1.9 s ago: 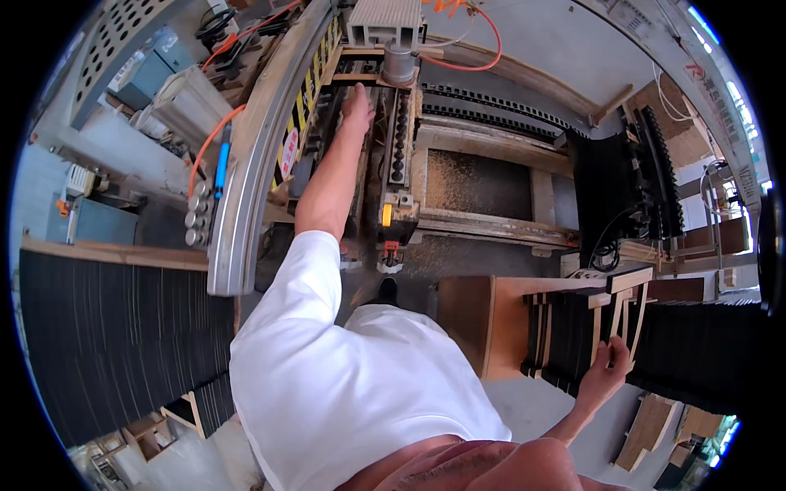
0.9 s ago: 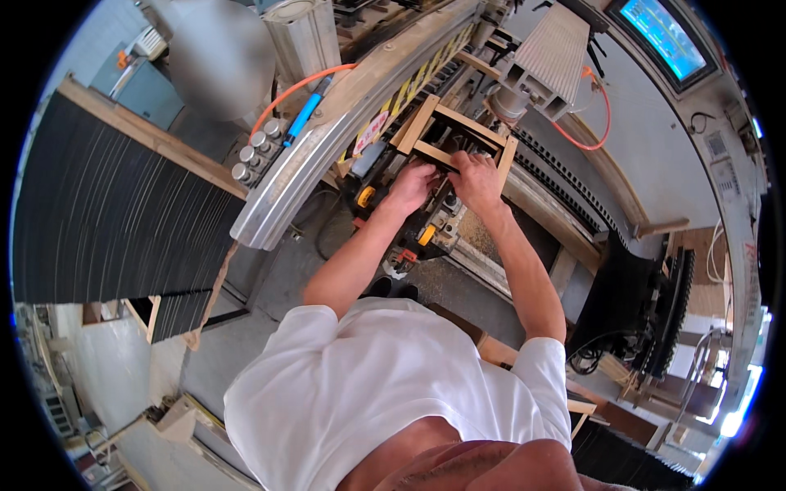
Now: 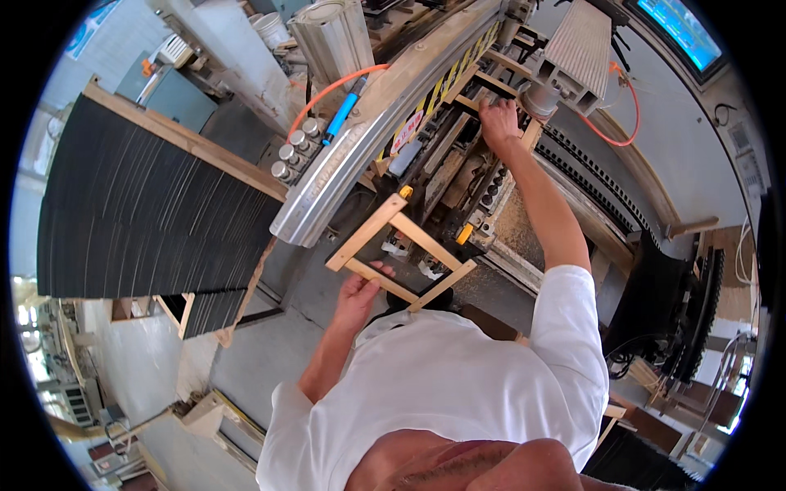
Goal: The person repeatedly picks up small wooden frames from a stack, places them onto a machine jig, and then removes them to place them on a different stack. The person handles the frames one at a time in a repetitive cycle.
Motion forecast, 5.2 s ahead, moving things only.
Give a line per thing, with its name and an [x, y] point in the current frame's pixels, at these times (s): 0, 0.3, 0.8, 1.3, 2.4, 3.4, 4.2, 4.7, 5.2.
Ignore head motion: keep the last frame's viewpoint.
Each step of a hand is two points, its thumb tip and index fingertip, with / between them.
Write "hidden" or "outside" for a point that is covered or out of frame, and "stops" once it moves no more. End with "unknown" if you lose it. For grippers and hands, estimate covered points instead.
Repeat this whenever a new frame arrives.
small wooden frame with black edges: [400, 255] [355, 256] [356, 255] [368, 266] [241, 332] [182, 284] [170, 309] stops
small wooden frame with black edges: [497, 103] [505, 82] [504, 76] [499, 76] [502, 81] hidden [512, 86] stops
small wooden frame with black edges: hidden hidden hidden hidden hidden hidden [550, 480] [574, 462] [583, 444]
left hand: [377, 281]/[381, 266] [339, 276]/[341, 264] [342, 274]/[345, 268] [357, 280]/[360, 274] [228, 348]/[231, 338] [168, 294]/[168, 296] [365, 286]/[374, 281] [441, 223]/[447, 221] [494, 140]/[497, 143]
right hand: [491, 121]/[489, 109] [498, 99]/[497, 92] [504, 90]/[501, 88] [497, 88]/[492, 87] [496, 81]/[497, 76] [368, 288]/[370, 284] [572, 426]/[586, 428] [565, 449]/[577, 445] [561, 451]/[577, 443]

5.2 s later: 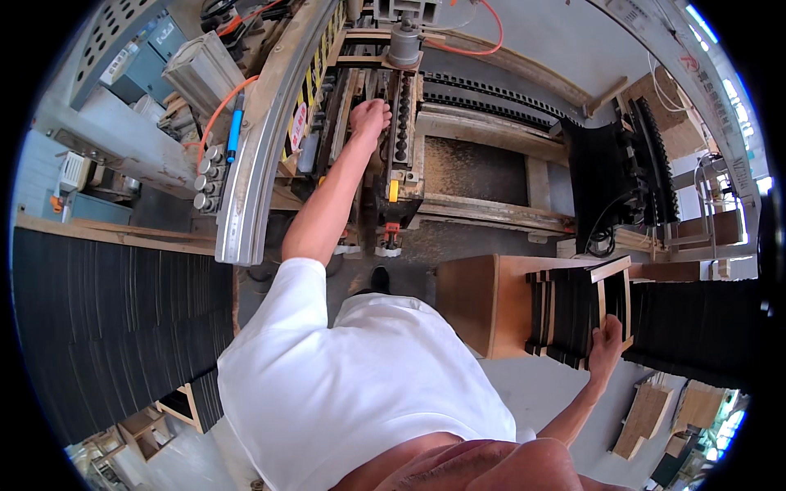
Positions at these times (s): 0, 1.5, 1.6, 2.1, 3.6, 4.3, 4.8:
small wooden frame with black edges: [372, 48] [368, 111] [365, 115] [365, 171] [320, 260] [329, 286] [271, 354]
small wooden frame with black edges: [613, 307] [381, 104] [372, 107] [373, 92] [364, 44] [367, 50] [360, 46]
left hand: [380, 101]/[383, 102] [371, 142]/[375, 133] [369, 142]/[372, 132] [356, 197]/[355, 186] [319, 286]/[320, 279] [329, 293]/[331, 289] [278, 361]/[272, 356]
right hand: [599, 331]/[608, 316] [391, 138]/[384, 118] [384, 139]/[376, 119] [377, 111]/[366, 97] [366, 60]/[363, 56] [367, 65]/[361, 53] [369, 59]/[364, 46]

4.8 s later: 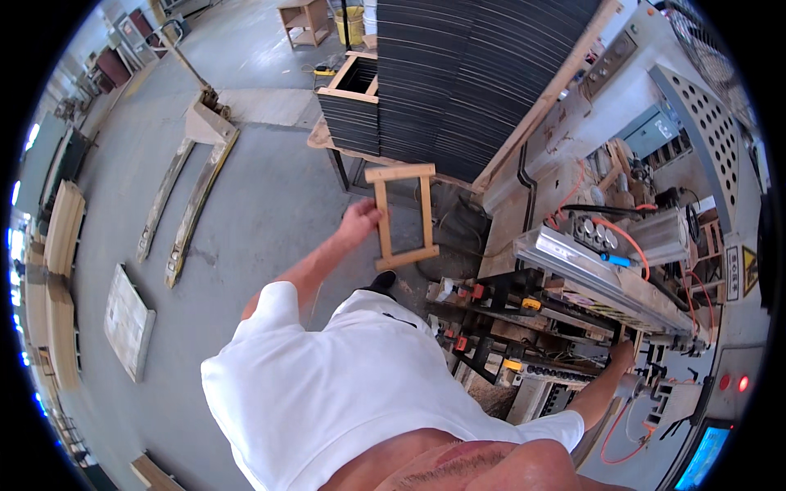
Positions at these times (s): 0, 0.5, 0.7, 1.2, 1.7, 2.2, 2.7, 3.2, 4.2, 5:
small wooden frame with black edges: [404, 216] [311, 68] [340, 67] [356, 77] stops
small wooden frame with black edges: [626, 344] [626, 355] [626, 355] [626, 355] [626, 355] [626, 355] [626, 355] [616, 357] [576, 357] [498, 331]
small wooden frame with black edges: outside outside outside outside outside outside outside outside [584, 364] [614, 351]
left hand: [380, 210]/[385, 204] [298, 70]/[309, 74] [332, 64]/[336, 70] [333, 63]/[333, 70] [350, 233]/[345, 234] [476, 311]/[477, 312] [591, 350]/[583, 353] [611, 345]/[605, 345] [566, 331]/[566, 333] [461, 304]/[468, 308]
right hand: [613, 350]/[624, 346] [618, 331]/[623, 332] [530, 304]/[535, 302] [466, 313]/[474, 312] [422, 456]/[439, 466] outside outside outside [564, 362]/[573, 360] [599, 345]/[605, 342]

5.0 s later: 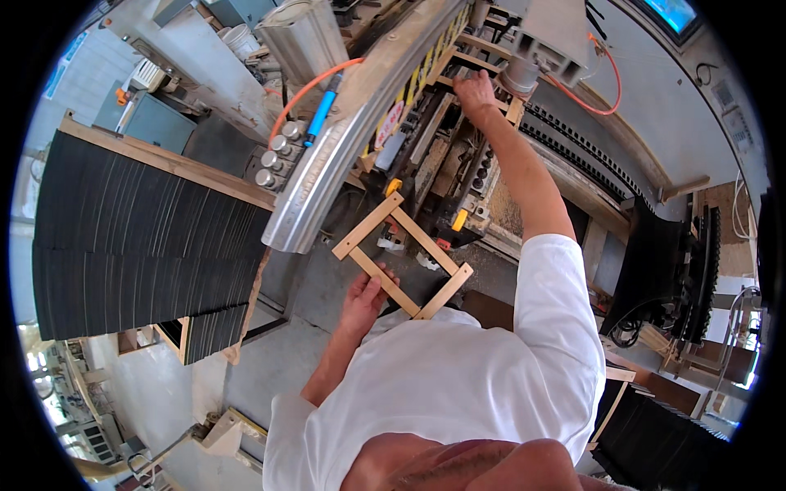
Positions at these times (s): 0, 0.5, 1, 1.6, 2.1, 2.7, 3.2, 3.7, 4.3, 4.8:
small wooden frame with black edges: [403, 257] [387, 253] [356, 266] [360, 280] [352, 285] [299, 316] [174, 363] [167, 319] [166, 324] [169, 332]
small wooden frame with black edges: [478, 76] [477, 61] [480, 60] [473, 58] [476, 55] [483, 59] [487, 66] stops
left hand: [377, 276]/[385, 266] [364, 283]/[373, 272] [332, 288]/[336, 277] [348, 297]/[349, 291] [343, 297]/[344, 292] [294, 336]/[297, 329] [168, 382]/[171, 373] [162, 324]/[157, 325] [200, 325]/[184, 314] [244, 325]/[233, 315]
right hand: [467, 94]/[464, 86] [476, 70]/[471, 69] [475, 71]/[470, 66] [460, 71]/[460, 68] [470, 68]/[466, 66] [474, 68]/[473, 64] [412, 113]/[416, 104] [383, 270]/[383, 264] [400, 310]/[401, 304] [538, 363]/[554, 355]

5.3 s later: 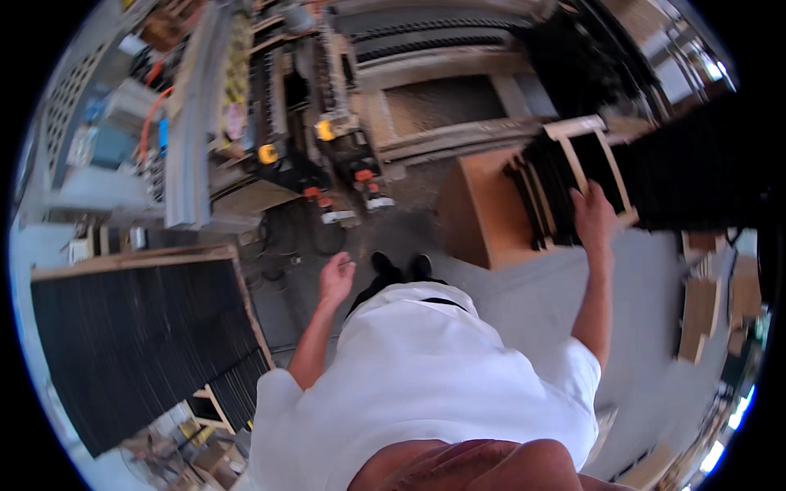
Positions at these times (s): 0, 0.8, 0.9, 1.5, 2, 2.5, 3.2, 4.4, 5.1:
small wooden frame with black edges: [280, 31] [280, 31] [280, 31] [280, 31] [280, 31] [280, 31] [287, 43] [277, 74] [302, 184]
small wooden frame with black edges: [592, 172] [465, 29] [446, 19] outside outside outside [391, 28] [283, 60] [283, 57]
left hand: [352, 265]/[346, 255] [320, 238]/[316, 234] [319, 248]/[315, 245] [345, 261]/[340, 266] [349, 256]/[346, 262] [294, 102]/[293, 103] [269, 65]/[275, 70] [287, 98]/[284, 93] [321, 213]/[315, 200]
right hand: [575, 191]/[588, 181] [451, 41]/[462, 40] [431, 28]/[441, 27] outside outside [400, 4]/[404, 4] [407, 49]/[403, 39] [296, 78]/[289, 70] [289, 70]/[282, 65]

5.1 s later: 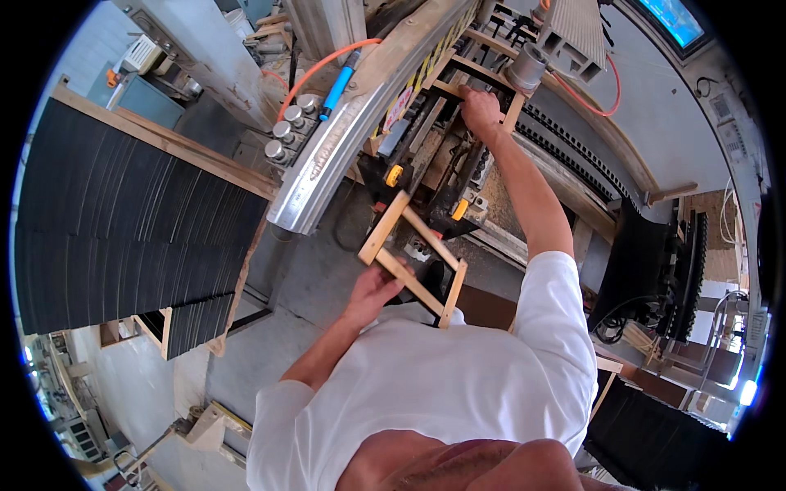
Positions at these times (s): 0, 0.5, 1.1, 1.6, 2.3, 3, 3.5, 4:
small wooden frame with black edges: [414, 259] [357, 267] [359, 263] [365, 263] [348, 280] [312, 297] [202, 392] [151, 314]
small wooden frame with black edges: [474, 88] [485, 56] [486, 53] [479, 75] [477, 47] [480, 52] [489, 54] [489, 54]
left hand: [400, 281]/[403, 260] [345, 282]/[342, 271] [348, 275]/[345, 268] [346, 271]/[341, 264] [340, 285]/[335, 281] [312, 305]/[309, 299] [191, 406]/[190, 394] [138, 323]/[145, 320]
right hand: [468, 104]/[466, 93] [476, 73]/[475, 71] [474, 68]/[470, 62] [448, 64]/[444, 58] [474, 63]/[469, 51] [470, 62]/[468, 55] [456, 45]/[461, 30] [377, 258]/[374, 248]

